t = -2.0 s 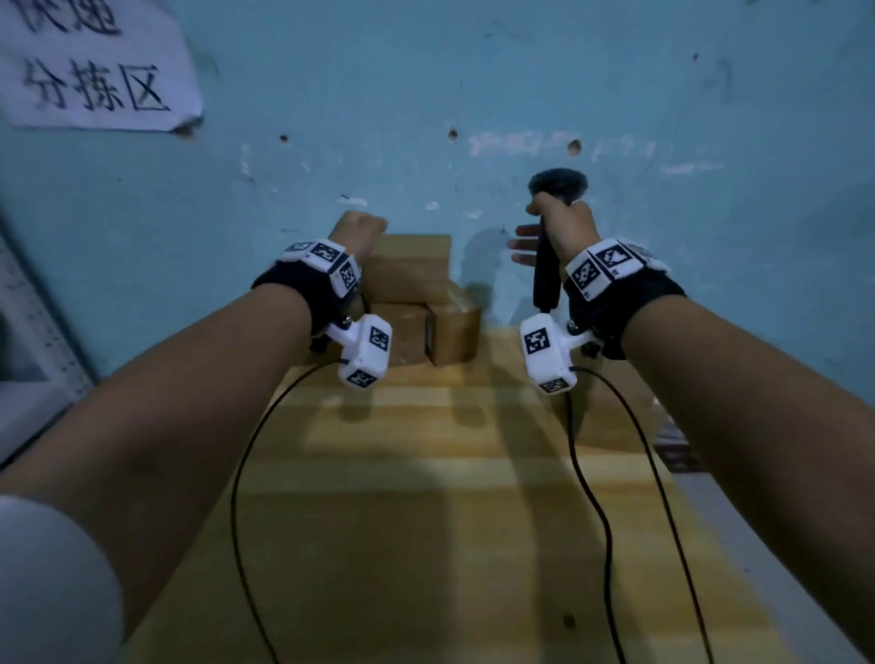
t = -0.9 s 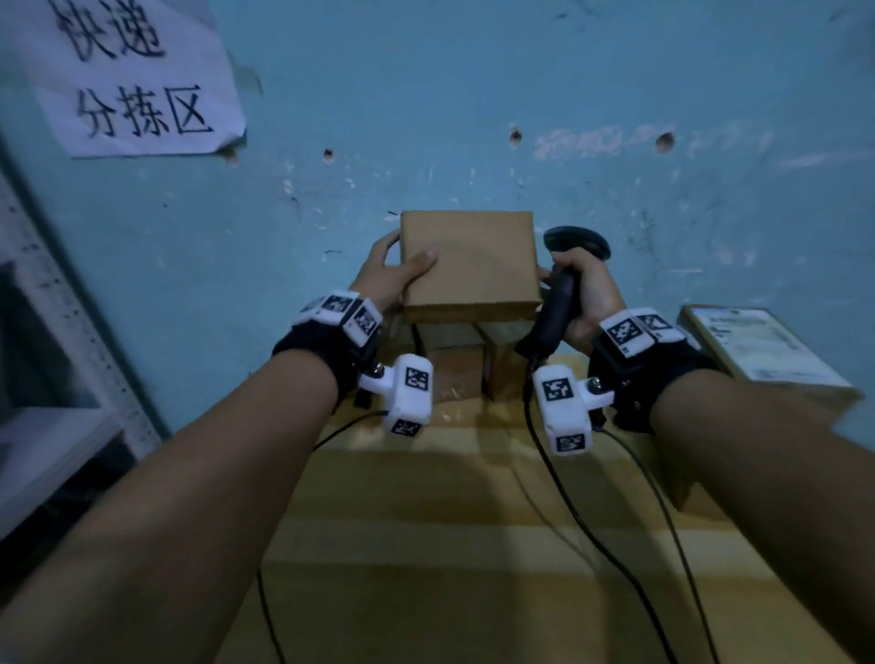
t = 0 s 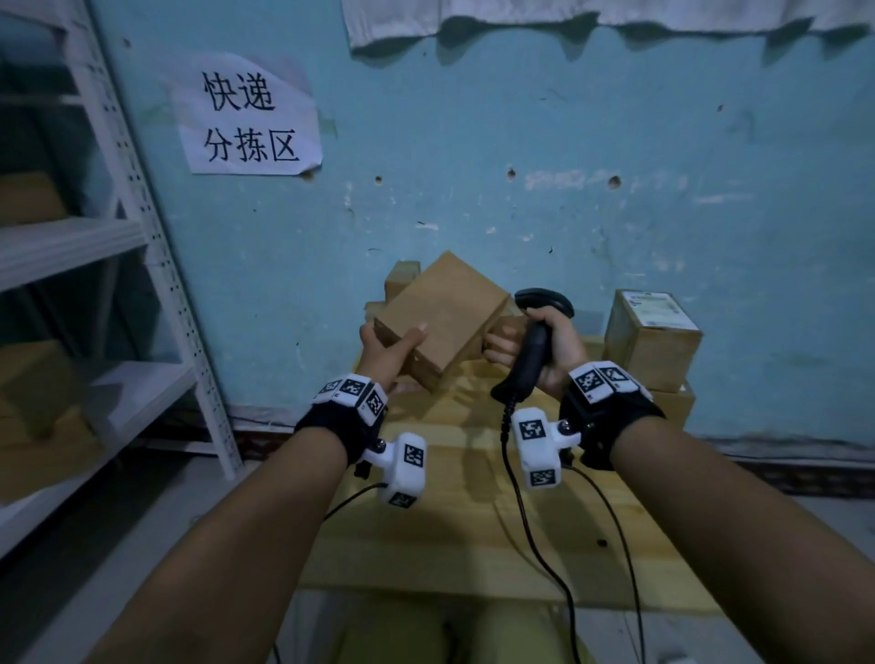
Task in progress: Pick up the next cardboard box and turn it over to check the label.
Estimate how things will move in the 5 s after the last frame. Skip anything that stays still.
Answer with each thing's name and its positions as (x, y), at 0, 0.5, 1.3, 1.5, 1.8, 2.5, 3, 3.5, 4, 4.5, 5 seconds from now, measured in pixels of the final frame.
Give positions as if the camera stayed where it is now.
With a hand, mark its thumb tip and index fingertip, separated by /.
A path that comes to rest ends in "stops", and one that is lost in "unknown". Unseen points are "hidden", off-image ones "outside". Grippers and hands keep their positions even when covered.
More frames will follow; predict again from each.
black handheld barcode scanner: (533, 342) (530, 348) (536, 359) (539, 363) (537, 372) (546, 368) (540, 368) (535, 363) (542, 360) (550, 382) (552, 369)
cardboard box with white shipping label: (442, 315) (457, 324) (465, 341) (466, 348) (469, 384) (493, 389) (471, 373) (474, 388) (485, 388) (468, 352) (482, 349)
left hand: (423, 329)/(392, 327) (440, 351)/(406, 343) (454, 405)/(406, 340) (464, 388)/(407, 337) (486, 380)/(454, 331) (476, 418)/(456, 337) (483, 375)/(422, 331) (473, 367)/(437, 338) (495, 373)/(457, 325) (454, 352)/(413, 343) (455, 350)/(422, 361)
right hand: (519, 313)/(507, 321) (517, 319)/(507, 320) (526, 330)/(513, 329) (529, 335)/(523, 340) (523, 344)/(512, 346) (528, 348)/(519, 351) (525, 346)/(518, 353) (520, 340)/(511, 346) (523, 338)/(512, 342) (534, 358)/(531, 363) (536, 347)/(521, 346)

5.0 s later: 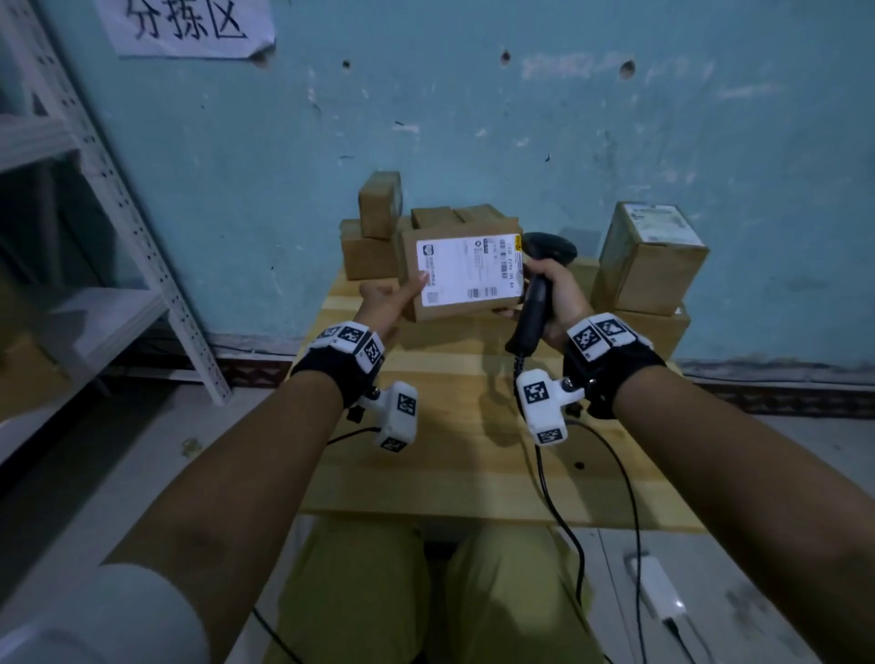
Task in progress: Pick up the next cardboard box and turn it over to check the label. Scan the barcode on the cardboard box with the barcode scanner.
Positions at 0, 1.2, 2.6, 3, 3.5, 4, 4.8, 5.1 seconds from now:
black handheld barcode scanner: (539, 290) (510, 289) (482, 319) (460, 327) (455, 324) (454, 324) (461, 331) (461, 337)
cardboard box with white shipping label: (462, 268) (450, 312) (422, 313) (417, 311) stops
left hand: (431, 269)/(397, 283) (438, 327)/(400, 289) (413, 325)/(376, 310) stops
right hand: (522, 266)/(505, 265) (489, 265)/(498, 256) (471, 300)/(470, 303) (435, 311)/(435, 307) (423, 314)/(429, 318) (424, 314)/(429, 316) (431, 312)/(438, 318) (431, 321)/(439, 337)

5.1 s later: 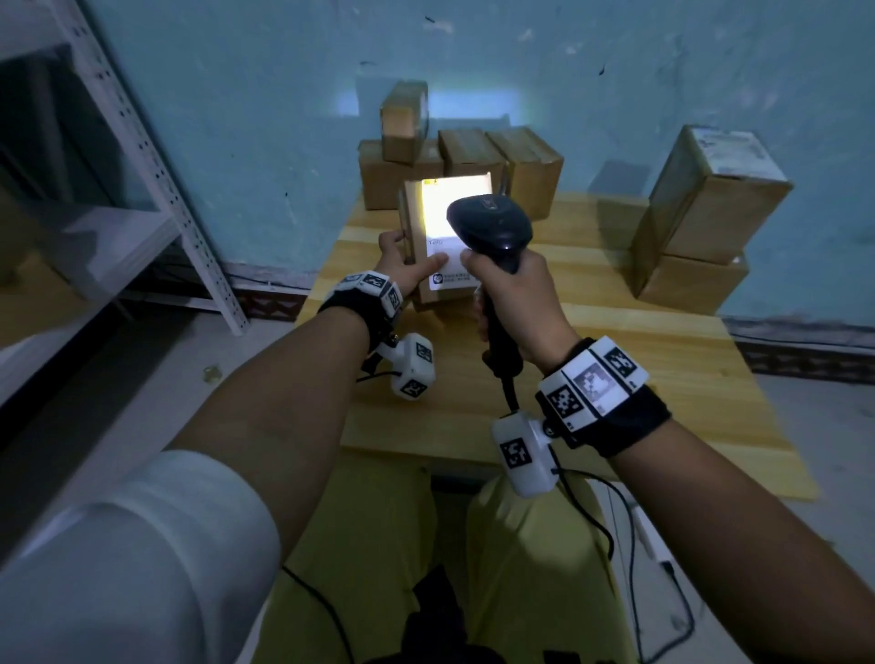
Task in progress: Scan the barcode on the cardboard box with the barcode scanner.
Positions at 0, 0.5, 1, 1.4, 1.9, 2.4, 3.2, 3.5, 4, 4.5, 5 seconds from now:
black handheld barcode scanner: (495, 274) (500, 277) (497, 274) (495, 278) (491, 288) (491, 288) (515, 277) (568, 275) (623, 271) (620, 263) (621, 263)
cardboard box with white shipping label: (446, 238) (445, 239) (446, 238) (445, 239) (446, 240) (446, 240) (451, 238) (510, 237) (580, 232) (608, 238) (612, 239)
left hand: (442, 254)/(399, 236) (439, 257)/(397, 238) (444, 254)/(399, 236) (443, 255)/(399, 237) (444, 257)/(400, 235) (444, 257)/(399, 237) (445, 254)/(406, 238) (513, 230)/(466, 244) (580, 224)/(554, 260) (576, 235)/(576, 259) (570, 233)/(576, 260)
right hand: (461, 253)/(470, 273) (465, 254)/(476, 273) (464, 254)/(473, 270) (461, 257)/(467, 278) (459, 268)/(463, 289) (458, 270)/(463, 290) (482, 255)/(487, 277) (537, 253)/(543, 267) (593, 251)/(598, 267) (590, 259)/(601, 279) (595, 256)/(597, 267)

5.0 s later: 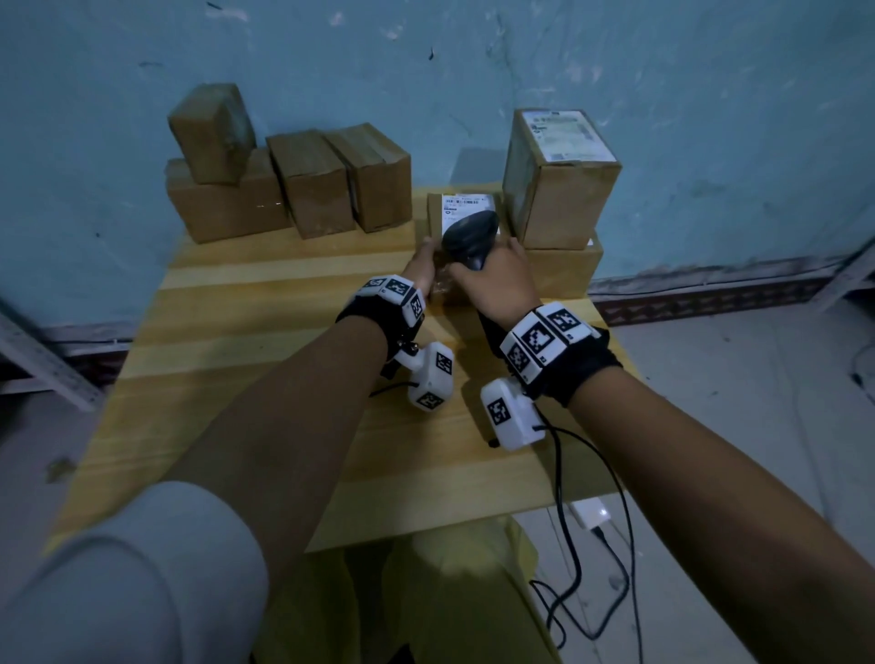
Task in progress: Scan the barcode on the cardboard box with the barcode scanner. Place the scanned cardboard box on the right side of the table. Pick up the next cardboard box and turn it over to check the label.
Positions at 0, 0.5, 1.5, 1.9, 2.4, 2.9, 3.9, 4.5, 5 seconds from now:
black handheld barcode scanner: (479, 268) (481, 269) (456, 254) (459, 250) (463, 248) (460, 248) (455, 244) (342, 253) (338, 271)
taped cardboard box with white shipping label: (370, 175) (370, 175) (370, 175) (370, 175) (371, 171) (372, 170) (324, 174) (221, 259) (235, 273)
left hand: (426, 239)/(442, 264) (425, 234)/(439, 265) (418, 254)/(441, 267) (393, 236)/(404, 244) (399, 186)/(414, 145) (413, 180)/(400, 170) (319, 185)/(294, 160) (145, 240)/(147, 261) (188, 267)/(177, 263)
right hand: (449, 266)/(456, 275) (451, 266)/(457, 274) (418, 243)/(445, 262) (431, 241)/(452, 261) (432, 242)/(457, 255) (426, 244)/(446, 254) (424, 233)/(443, 236) (285, 237)/(291, 247) (276, 235)/(282, 243)

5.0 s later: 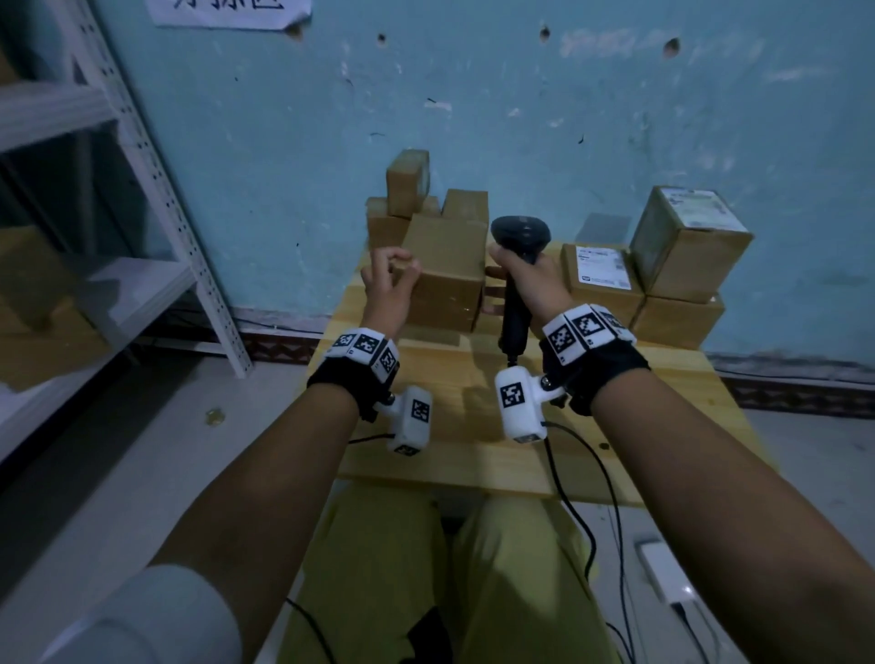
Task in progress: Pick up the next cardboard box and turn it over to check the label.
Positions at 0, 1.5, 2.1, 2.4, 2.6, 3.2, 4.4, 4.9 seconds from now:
black handheld barcode scanner: (518, 279) (517, 307) (522, 308) (523, 302) (527, 299) (533, 298) (527, 310) (538, 299)
taped cardboard box with white shipping label: (443, 272) (445, 285) (464, 277) (466, 284) (461, 285) (458, 290) (449, 291) (453, 313)
left hand: (417, 263)/(411, 260) (450, 285)/(407, 281) (437, 258)/(443, 278) (423, 262)/(447, 288) (436, 266)/(433, 294) (439, 293)/(406, 264) (412, 273)/(386, 287) (432, 331)/(389, 278)
right hand: (484, 249)/(485, 256) (487, 309)/(499, 291) (499, 284)/(494, 285) (491, 280)/(488, 276) (488, 283)/(497, 274) (498, 296)/(518, 277) (498, 297)/(503, 297) (515, 281)/(522, 287)

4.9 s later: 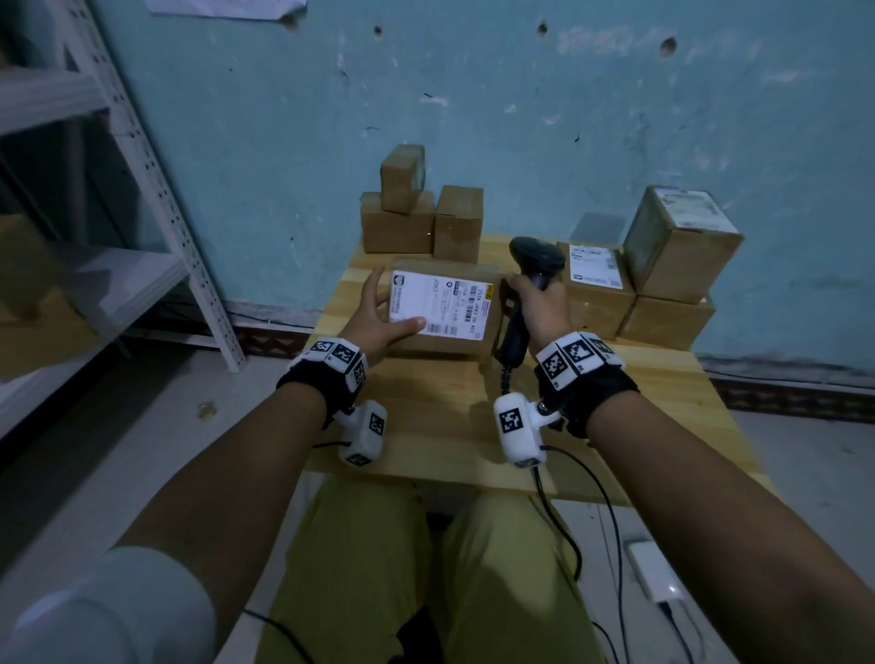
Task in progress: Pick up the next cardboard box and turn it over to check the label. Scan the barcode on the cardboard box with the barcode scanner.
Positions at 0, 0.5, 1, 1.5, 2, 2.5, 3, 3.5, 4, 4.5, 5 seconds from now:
black handheld barcode scanner: (528, 296) (531, 293) (533, 300) (540, 300) (513, 293) (505, 303) (476, 327) (472, 332) (473, 331) (477, 334) (519, 302)
taped cardboard box with white shipping label: (442, 308) (454, 322) (459, 323) (453, 297) (443, 301) (441, 297) (440, 294) (441, 292) (440, 288) (440, 286) (474, 260)
left hand: (422, 327)/(380, 273) (447, 320)/(420, 286) (470, 332)/(472, 279) (453, 303)/(432, 233) (439, 314)/(398, 267) (438, 309)/(398, 266) (442, 307)/(400, 262) (435, 308)/(404, 258) (437, 305)/(395, 260) (436, 299)/(392, 258) (463, 247)/(448, 261)
right hand: (506, 277)/(512, 284) (503, 275)/(512, 280) (510, 281)/(514, 285) (515, 283)/(519, 282) (487, 279)/(489, 275) (485, 288)/(486, 288) (444, 310)/(449, 308) (443, 318)/(451, 327) (445, 321)/(454, 328) (446, 322)/(453, 332) (493, 288)/(499, 276)

